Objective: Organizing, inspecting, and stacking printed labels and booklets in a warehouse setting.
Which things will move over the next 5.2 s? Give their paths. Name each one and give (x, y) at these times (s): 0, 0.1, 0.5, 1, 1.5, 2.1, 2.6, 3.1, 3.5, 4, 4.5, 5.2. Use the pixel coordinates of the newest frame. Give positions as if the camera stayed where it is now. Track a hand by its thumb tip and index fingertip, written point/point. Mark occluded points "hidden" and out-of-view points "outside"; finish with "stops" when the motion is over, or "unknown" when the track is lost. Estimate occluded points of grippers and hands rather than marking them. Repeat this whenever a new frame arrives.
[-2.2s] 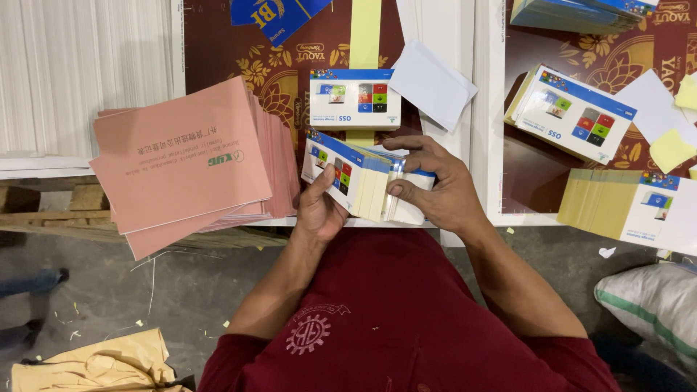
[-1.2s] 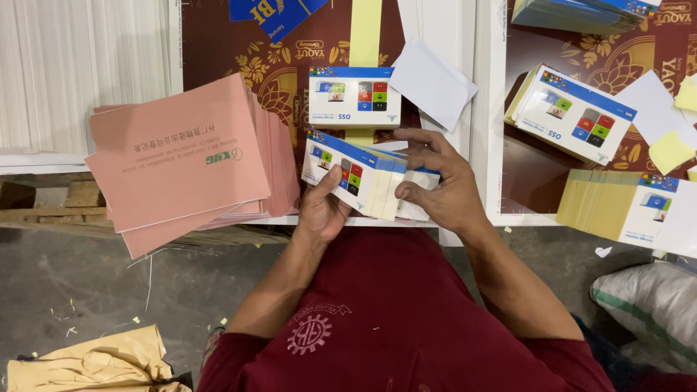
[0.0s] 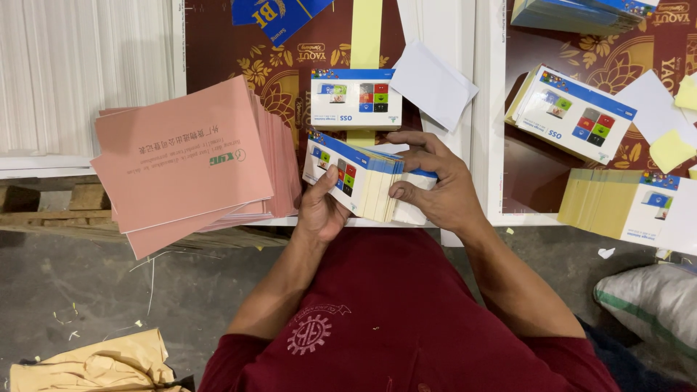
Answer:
right hand: (386, 194)/(388, 171) (386, 194)/(387, 172) (383, 193)/(382, 171) (387, 180)/(391, 152) (384, 199)/(389, 167) (382, 196)/(387, 170) (381, 198)/(384, 171) (379, 198)/(382, 171) (376, 200)/(382, 173) (366, 202)/(376, 174) (362, 207)/(374, 179) (396, 196)/(403, 156)

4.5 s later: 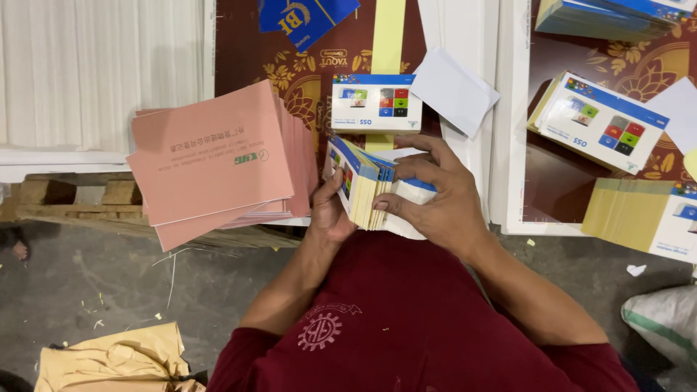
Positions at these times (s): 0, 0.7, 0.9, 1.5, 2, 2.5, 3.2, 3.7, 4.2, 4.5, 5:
stack of blue and white printed labels: (375, 187) (386, 188) (374, 184) (392, 191) (394, 191) (394, 191) (393, 190) (377, 185) (395, 188) stops
left hand: (338, 171)/(363, 152) (353, 175)/(369, 159) (356, 177)/(367, 162) (360, 179)/(373, 163) (359, 178)/(375, 162) (359, 178)/(375, 162) (355, 177)/(371, 161) (361, 180)/(368, 164) (364, 178)/(380, 164) stops
right hand: (375, 208)/(388, 180) (409, 198)/(418, 158) (424, 198)/(417, 181) (410, 221)/(421, 189) (409, 217)/(422, 193) (406, 215)/(420, 193) (403, 206)/(413, 176) (431, 200)/(418, 179) (414, 215)/(419, 183) (412, 214)/(417, 183) (407, 218)/(412, 184)

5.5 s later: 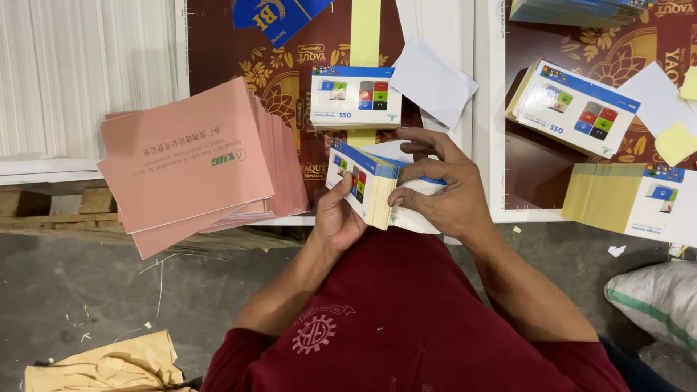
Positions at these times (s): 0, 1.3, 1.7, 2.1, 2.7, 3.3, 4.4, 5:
left hand: (347, 174)/(369, 160) (344, 175)/(365, 159) (344, 176)/(365, 159) (344, 176)/(364, 159) (346, 174)/(363, 159) (361, 178)/(370, 165) (356, 178)/(371, 166) (354, 178)/(370, 166)
right hand: (387, 206)/(393, 179) (385, 201)/(390, 180) (386, 200)/(392, 181) (388, 200)/(394, 181) (396, 193)/(402, 164) (431, 201)/(414, 183) (405, 205)/(417, 192) (404, 203)/(415, 195)

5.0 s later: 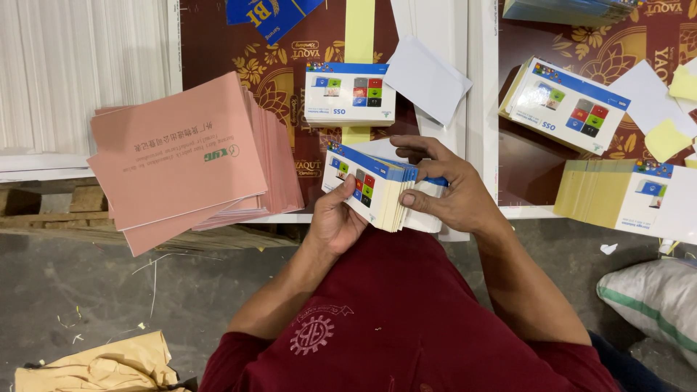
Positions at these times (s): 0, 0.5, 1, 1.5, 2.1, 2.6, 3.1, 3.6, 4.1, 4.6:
stack of blue and white printed labels: (378, 187) (378, 186) (378, 186) (365, 177) (377, 183) (380, 183) (380, 184) (380, 184) (366, 177) (375, 182)
right hand: (400, 202)/(411, 194) (399, 199)/(411, 193) (399, 197)/(409, 189) (420, 190)/(401, 180) (408, 201)/(401, 171) (407, 196)/(401, 172) (405, 194)/(398, 171) (402, 191)/(396, 173) (412, 184)/(411, 176) (405, 205)/(414, 183)

